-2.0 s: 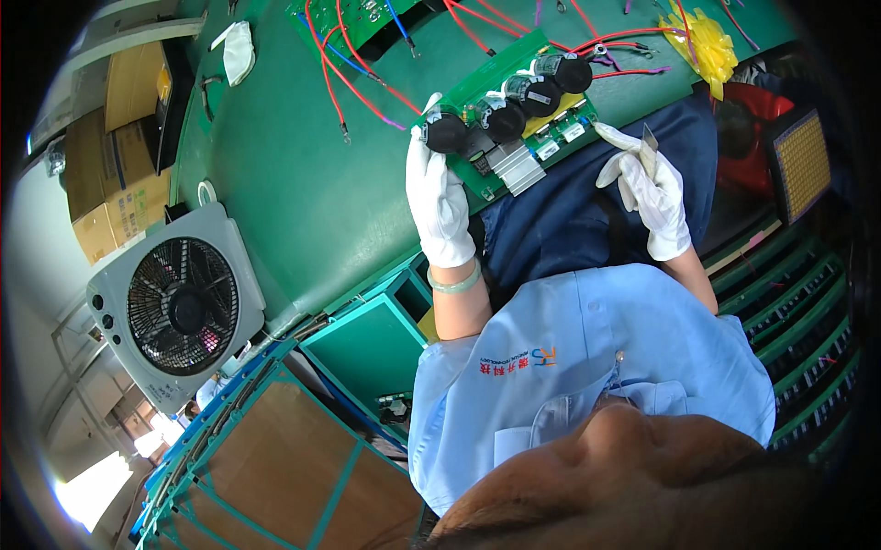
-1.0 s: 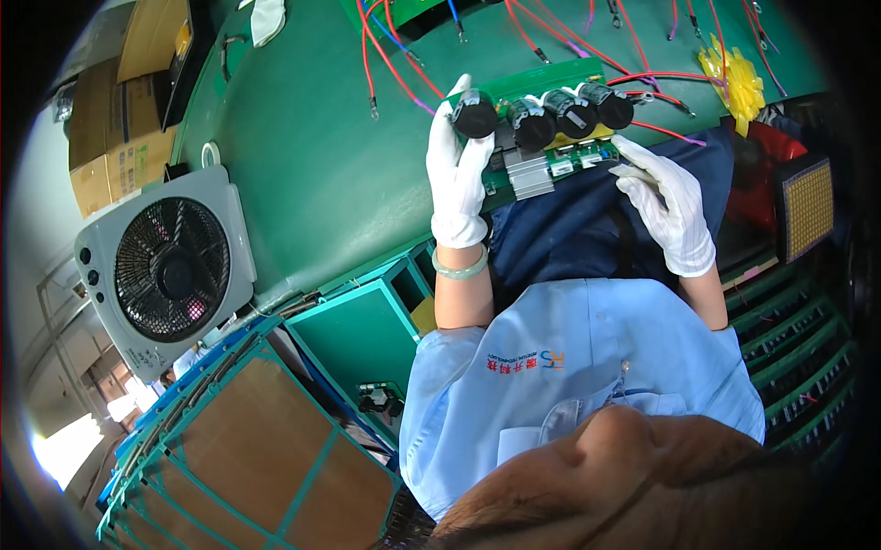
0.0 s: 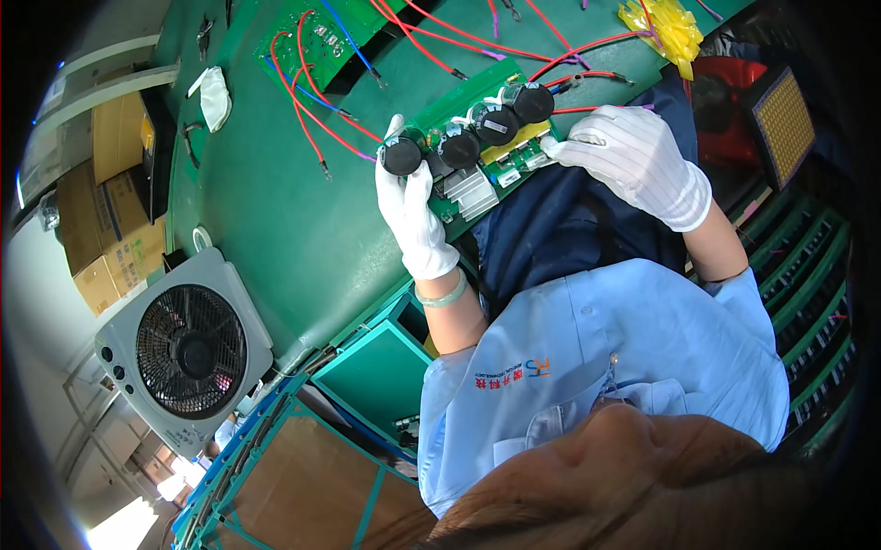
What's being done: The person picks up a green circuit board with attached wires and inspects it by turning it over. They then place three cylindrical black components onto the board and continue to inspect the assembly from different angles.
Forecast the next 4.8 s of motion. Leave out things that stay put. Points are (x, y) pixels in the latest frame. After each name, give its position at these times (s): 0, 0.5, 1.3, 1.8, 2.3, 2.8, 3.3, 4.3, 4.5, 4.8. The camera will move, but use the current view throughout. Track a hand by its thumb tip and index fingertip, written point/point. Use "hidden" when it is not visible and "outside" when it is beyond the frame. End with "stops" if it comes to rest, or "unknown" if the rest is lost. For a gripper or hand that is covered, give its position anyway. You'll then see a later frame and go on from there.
small blade with a wrapped handle: (549, 155) (546, 149) (539, 160) (536, 164) (525, 169) (616, 132) (580, 141) stops
right hand: (590, 158)/(558, 138) (590, 152)/(559, 134) (581, 163)/(544, 142) (584, 165)/(545, 146) (571, 165)/(536, 149) (613, 144)/(618, 127) (604, 144)/(588, 125) (610, 141)/(592, 125) stops

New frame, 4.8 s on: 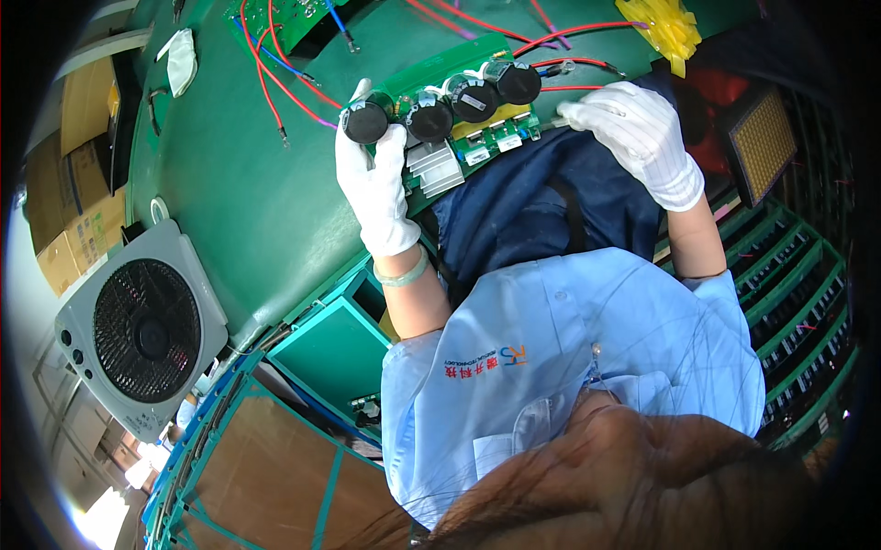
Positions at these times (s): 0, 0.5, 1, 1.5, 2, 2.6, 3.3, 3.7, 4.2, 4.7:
green circuit board with four black capacitors, heatsink and wires: (449, 124) (449, 122) (456, 124) (449, 123) (453, 122) (482, 142) (226, 241) (234, 262) (241, 247) (396, 107)
small blade with a wrapped handle: (557, 122) (546, 117) (547, 122) (550, 122) (601, 129) (632, 143) (482, 106) (245, 82) outside outside
left hand: (398, 131)/(364, 94) (399, 131)/(365, 95) (378, 133)/(367, 95) (376, 132)/(363, 93) (411, 130)/(372, 100) (436, 184)/(415, 136) (274, 236)/(267, 234) (267, 250)/(264, 246) (281, 246)/(266, 237) (363, 146)/(341, 132)
right hand: (594, 124)/(573, 107) (583, 119)/(561, 104) (584, 119)/(559, 104) (592, 119)/(568, 104) (617, 136)/(609, 117) (637, 157)/(639, 137) (476, 95)/(449, 67) (267, 64)/(255, 49) unknown

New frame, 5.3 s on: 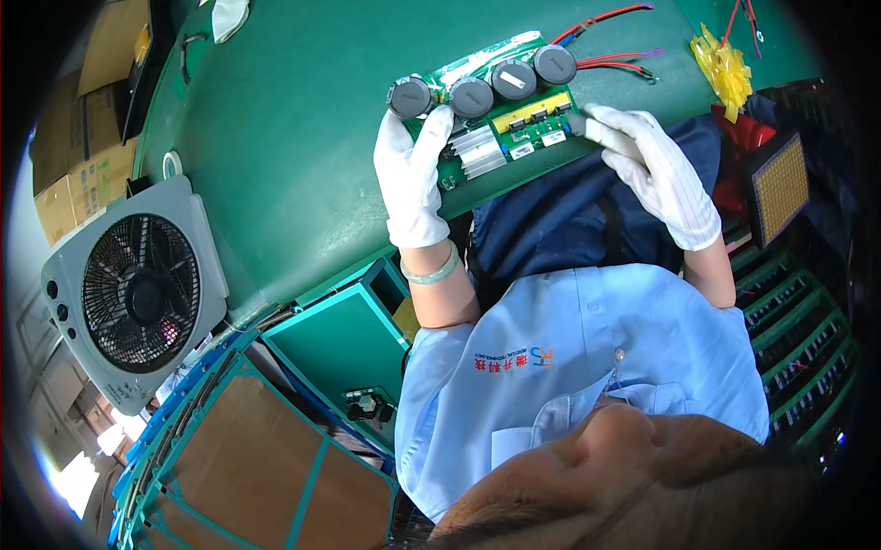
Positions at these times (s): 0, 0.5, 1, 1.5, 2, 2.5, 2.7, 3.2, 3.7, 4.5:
green circuit board with four black capacitors, heatsink and wires: (493, 113) (485, 110) (486, 103) (494, 119) (506, 115) (505, 117) (500, 118) (493, 108) (487, 99) (482, 95)
small blade with a wrapped handle: (595, 132) (572, 154) (567, 149) (548, 141) (557, 138) (552, 142) (550, 144) (576, 128) (583, 138) (521, 148)
left hand: (446, 111)/(423, 90) (441, 101)/(415, 84) (441, 98)/(405, 79) (452, 118)/(392, 75) (460, 116)/(399, 72) (465, 118)/(401, 71) (462, 117)/(398, 73) (445, 100)/(407, 72) (437, 91)/(414, 72) (422, 84)/(408, 72)
right hand: (608, 153)/(597, 110) (586, 168)/(586, 140) (585, 168)/(582, 144) (601, 161)/(573, 126) (606, 164)/(575, 128) (601, 172)/(570, 132) (598, 173)/(566, 131) (602, 141)/(598, 114) (602, 148)/(598, 128) (562, 172)/(538, 139)

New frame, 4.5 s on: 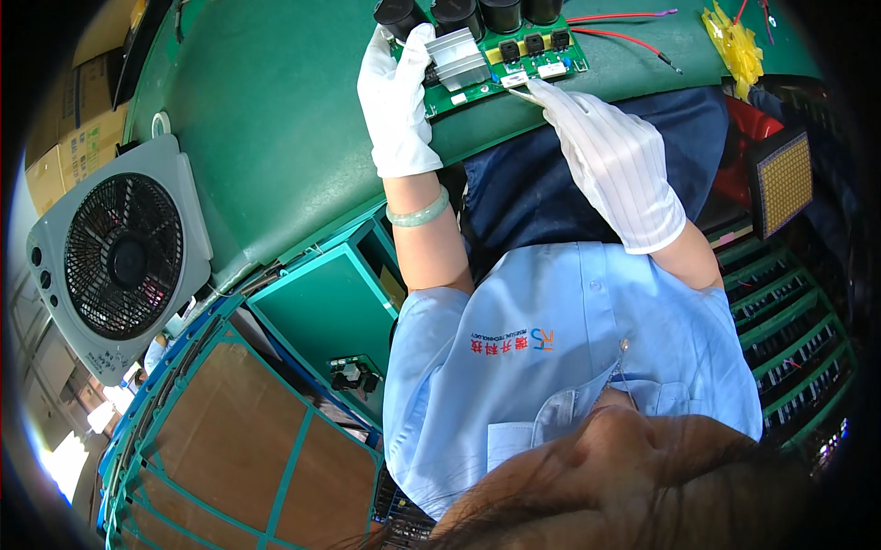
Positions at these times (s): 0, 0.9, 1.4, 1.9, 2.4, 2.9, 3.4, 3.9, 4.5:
green circuit board with four black capacitors, heatsink and wires: (485, 44) (488, 62) (497, 59) (496, 63) (501, 69) (504, 73) (512, 72) (510, 67) (503, 67)
small blade with a wrapped handle: (523, 95) (564, 127) (537, 124) (554, 139) (574, 140) (582, 160) (553, 160) (654, 93) hidden
strip of yellow tape: (526, 45) (526, 45) (526, 45) (526, 45) (526, 45) (526, 45) (526, 45) (526, 45) (547, 71)
left hand: (421, 28)/(407, 19) (440, 49)/(387, 16) (439, 59)/(385, 14) (449, 57)/(392, 19) (450, 75)/(393, 22) (455, 76)/(392, 24) (470, 74)/(398, 13) (463, 63)/(400, 5) (457, 58)/(394, 9)
right hand: (566, 124)/(542, 86) (587, 130)/(577, 107) (569, 114)/(539, 99) (576, 137)/(559, 124) (603, 137)/(580, 124) (613, 154)/(588, 140) (583, 149)/(550, 131) (647, 107)/(631, 71) (613, 70)/(616, 53)

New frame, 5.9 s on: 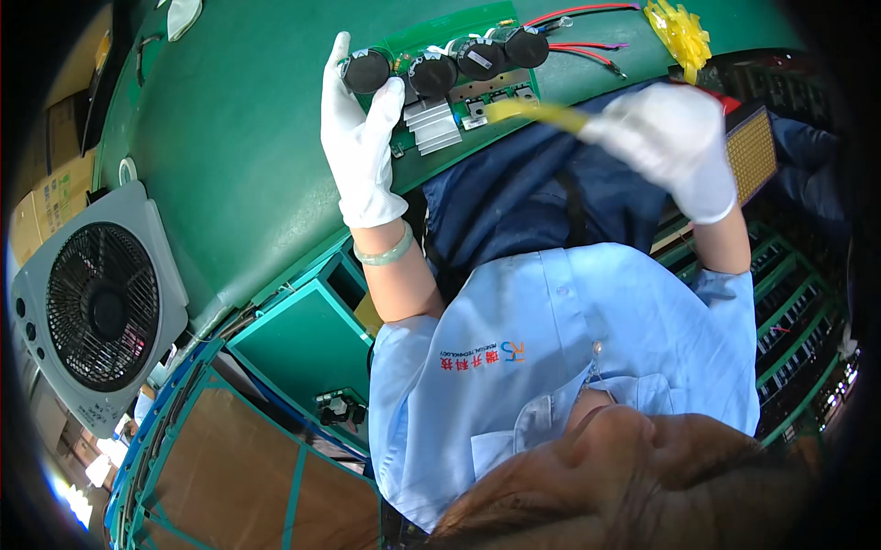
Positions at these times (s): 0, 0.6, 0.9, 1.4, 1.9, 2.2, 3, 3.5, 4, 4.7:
green circuit board with four black capacitors, heatsink and wires: (452, 84) (442, 78) (450, 83) (451, 87) (463, 85) (463, 83) (457, 86) (451, 85) (445, 79) (432, 80)
small blade with a wrapped handle: hidden hidden hidden (497, 161) (592, 114) (552, 97) (582, 43) (588, 30) (582, 33) (561, 83)
strip of yellow tape: (537, 113) (689, 64) hidden hidden hidden hidden hidden hidden hidden hidden
left hand: (404, 84)/(344, 44) (393, 76)/(342, 47) (401, 90)/(338, 46) (415, 100)/(339, 49) (420, 94)/(352, 47) (419, 90)/(357, 47) (402, 87)/(348, 50) (394, 90)/(344, 55) (388, 78)/(344, 53) (368, 67)/(362, 61)
right hand: (607, 126)/(612, 114) (720, 67)/(731, 70) (670, 103)/(661, 84) (527, 158)/(519, 150) (549, 119)/(558, 30) (524, 104)/(511, 20) (529, 65)/(521, 5) (541, 30)/(528, 17) (540, 34)/(527, 18) (568, 102)/(565, 65)

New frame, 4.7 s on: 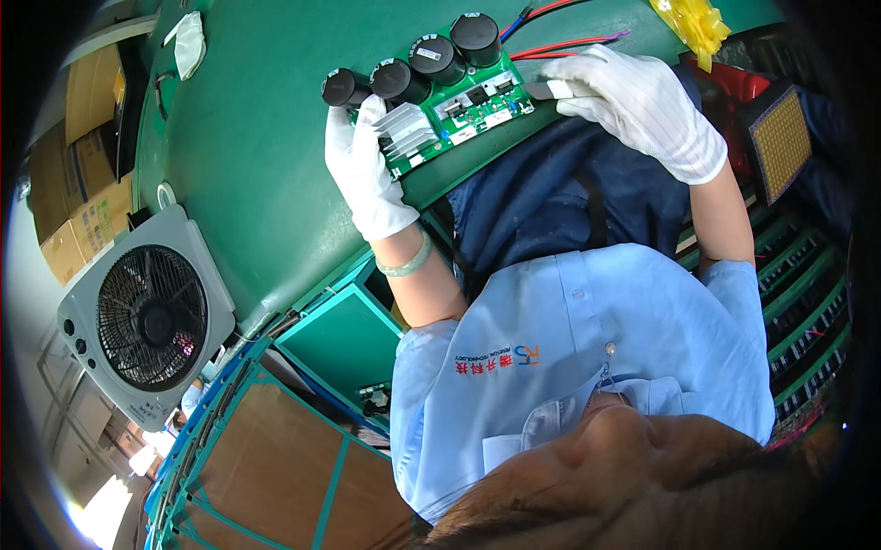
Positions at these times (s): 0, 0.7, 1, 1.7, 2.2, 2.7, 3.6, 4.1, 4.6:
green circuit board with four black capacitors, heatsink and wires: (431, 99) (439, 101) (441, 100) (442, 96) (434, 99) (441, 94) (444, 102) (455, 77) (451, 85)
small blade with a wrapped handle: (556, 89) (548, 99) (573, 50) (582, 23) (578, 32) (579, 39) (592, 40) (600, 76) (636, 129)
left hand: (365, 97)/(361, 88) (369, 99)/(358, 88) (382, 99)/(359, 85) (356, 117)/(344, 78) (362, 128)/(352, 77) (373, 119)/(350, 76) (381, 134)/(350, 79) (391, 153)/(420, 144) (381, 125)/(359, 99)
right hand: (566, 108)/(557, 70) (562, 108)/(553, 80) (572, 61)/(558, 59) (557, 47)/(543, 24) (549, 42)/(530, 7) (534, 49)/(509, 23) (551, 50)/(519, 30) (556, 87)/(551, 70) (573, 142)/(583, 73)

